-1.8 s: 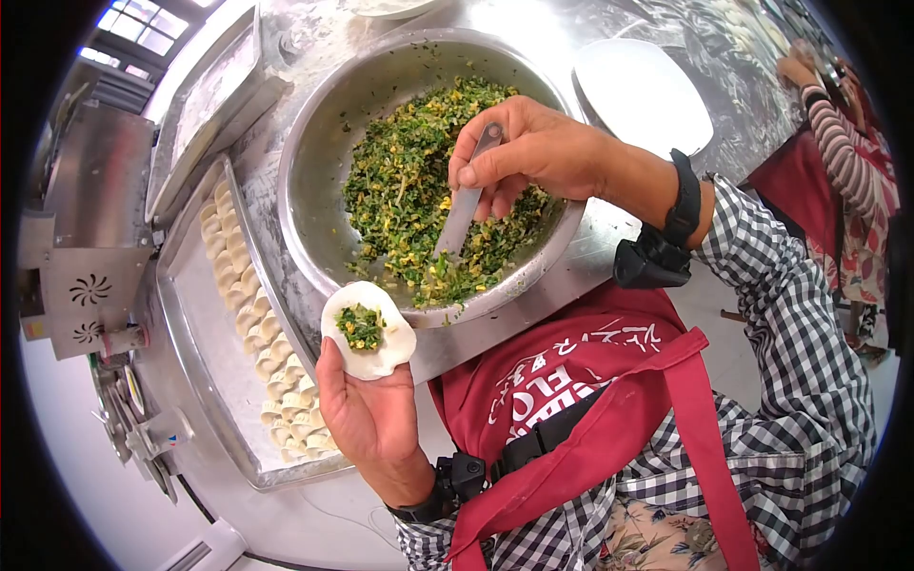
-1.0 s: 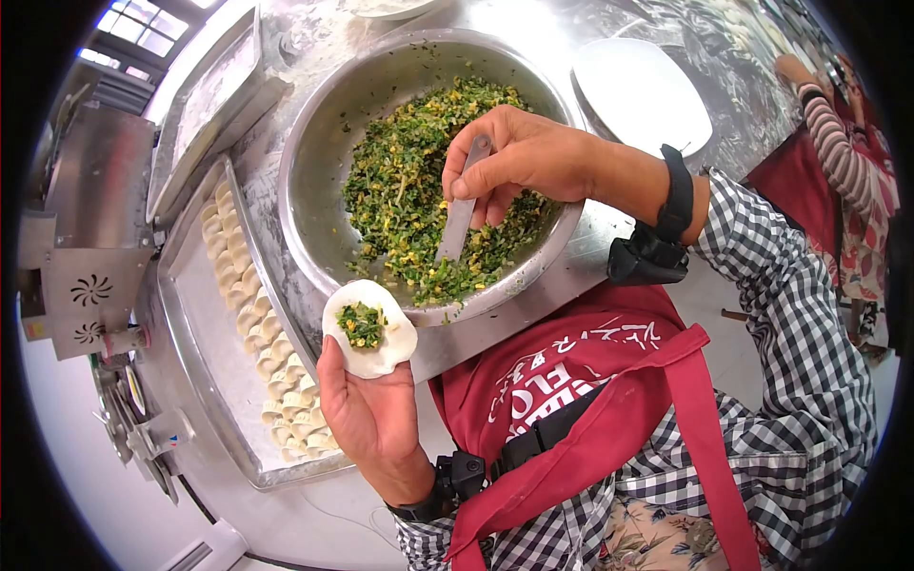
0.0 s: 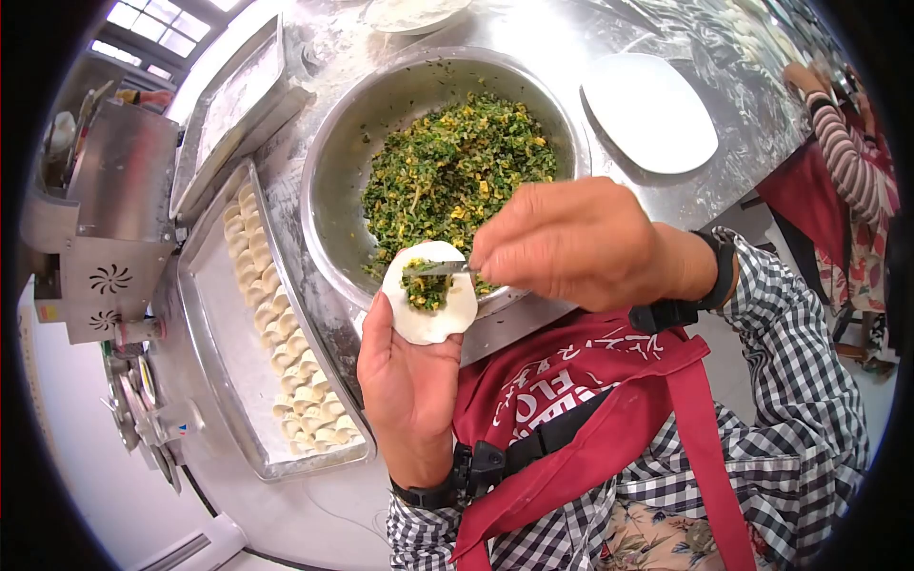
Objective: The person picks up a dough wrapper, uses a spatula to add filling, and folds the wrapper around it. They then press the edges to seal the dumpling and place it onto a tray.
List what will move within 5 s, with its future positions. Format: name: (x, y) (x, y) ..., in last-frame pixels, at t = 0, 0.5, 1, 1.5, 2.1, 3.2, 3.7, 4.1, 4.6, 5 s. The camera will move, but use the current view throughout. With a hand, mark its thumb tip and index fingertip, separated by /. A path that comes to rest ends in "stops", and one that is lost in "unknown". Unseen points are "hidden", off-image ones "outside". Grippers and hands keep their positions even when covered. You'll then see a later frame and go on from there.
white dumpling wrapper with filling: (430, 293) (435, 279) (443, 283) (443, 285) (402, 301) (499, 301) (454, 319) (457, 321) (467, 321) (469, 320)
flat metal spatula: (448, 267) (476, 286) (507, 231) (515, 232) (529, 218) hidden hidden (571, 216) stops
left hand: (373, 299)/(402, 258) (386, 283)/(416, 248) (389, 281)/(418, 240) (388, 279)/(415, 244) (354, 299)/(375, 257) (536, 321)/(495, 251) (485, 332)/(439, 273) (492, 332)/(435, 276) (501, 318)/(446, 274) (507, 316)/(454, 272)
right hand: (512, 280)/(499, 262) (542, 313)/(535, 302) (535, 202)/(516, 197) (540, 200)/(522, 196) (552, 216)/(553, 210) (515, 313)/(518, 291) (510, 295)/(508, 262) (511, 311)/(502, 272) (501, 320)/(499, 290) (503, 303)/(501, 282)

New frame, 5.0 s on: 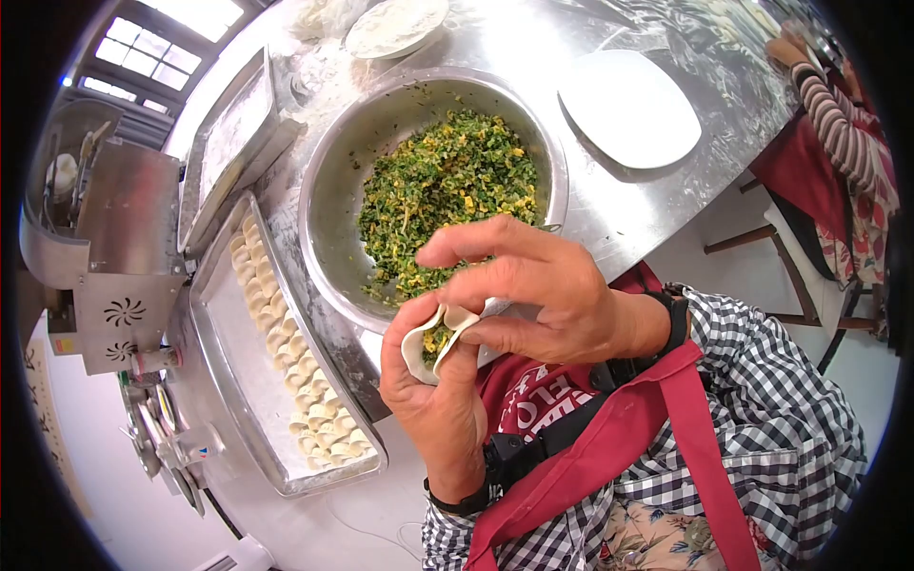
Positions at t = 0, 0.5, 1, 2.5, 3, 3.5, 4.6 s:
white dumpling wrapper with filling: (437, 341) (435, 341) (440, 345) (445, 331) (463, 325) (455, 322) (448, 323)
left hand: (474, 336)/(424, 296) (470, 332)/(423, 289) (474, 340)/(429, 291) (467, 337)/(438, 289) (474, 334)/(438, 293) (461, 332)/(434, 287) (457, 328)/(433, 283)
right hand: (467, 324)/(461, 305) (461, 330)/(463, 313) (464, 331)/(460, 314) (466, 336)/(470, 322) (465, 332)/(457, 314) stops

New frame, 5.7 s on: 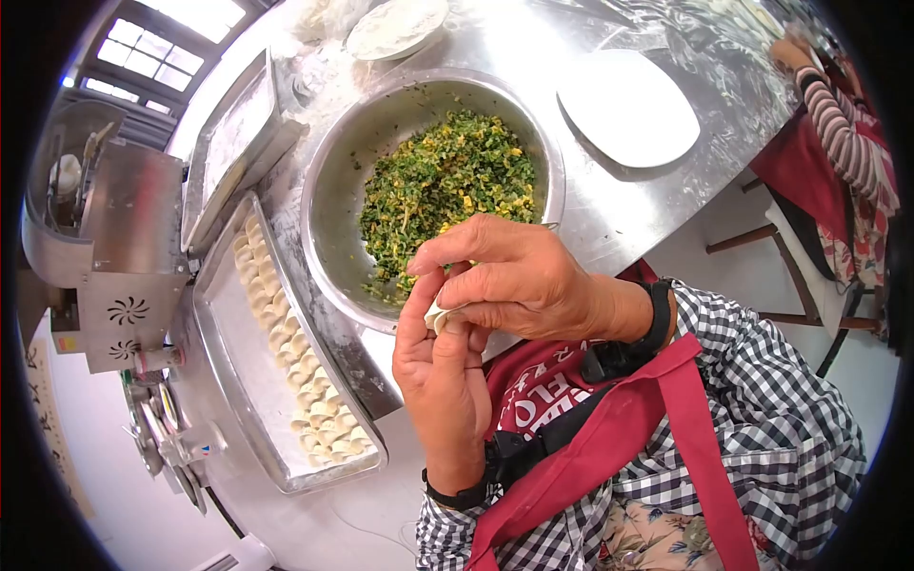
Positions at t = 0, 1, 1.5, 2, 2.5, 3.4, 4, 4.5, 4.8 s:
white dumpling wrapper with filling: (443, 315) (460, 301) (452, 317) (457, 304) (454, 313) (473, 314) (488, 305) stops
left hand: (453, 314)/(429, 269) (457, 316)/(442, 274) (467, 317)/(434, 276) (464, 315)/(446, 269) (439, 315)/(452, 275) (415, 319)/(462, 282) (419, 323)/(465, 285) (423, 322)/(466, 284) (419, 321)/(458, 278)
right hand: (457, 312)/(454, 300) (458, 307)/(452, 295) (462, 321)/(459, 304) (465, 312)/(463, 295) (463, 324)/(454, 308) (476, 323)/(464, 312) (473, 334)/(459, 318) stops

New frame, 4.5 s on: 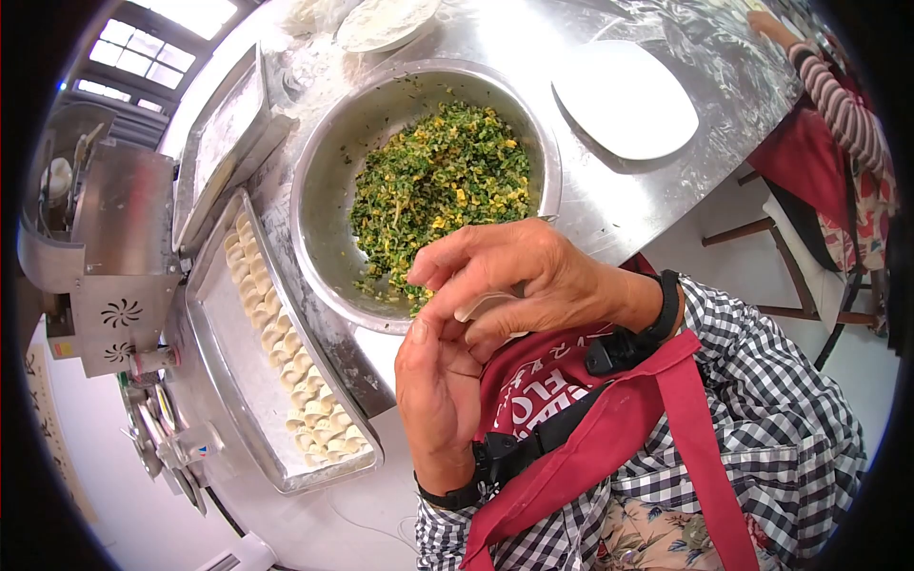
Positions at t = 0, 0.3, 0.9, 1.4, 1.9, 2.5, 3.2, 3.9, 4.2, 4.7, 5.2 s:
white dumpling wrapper with filling: (483, 305) (478, 307) (452, 318) (460, 329) (458, 328) (448, 326) (448, 339) (462, 320) (471, 320) (495, 341) (502, 336)
left hand: (416, 321)/(460, 281) (411, 320)/(452, 275) (433, 319)/(442, 278) (429, 321)/(441, 277) (425, 316)/(432, 267) (409, 309)/(429, 270) (407, 321)/(427, 277) (406, 316)/(450, 272) (413, 312)/(462, 267) (428, 305)/(481, 265) (448, 305)/(483, 260)
right hand: (467, 330)/(455, 319) (470, 333)/(452, 321) (469, 329)/(454, 319) (468, 325)/(458, 316) (469, 330)/(459, 320) (446, 334)/(433, 305) (446, 346)/(429, 325) (475, 342)/(458, 330) (489, 337)/(474, 331) (507, 348)/(503, 338) (512, 357)/(510, 346)

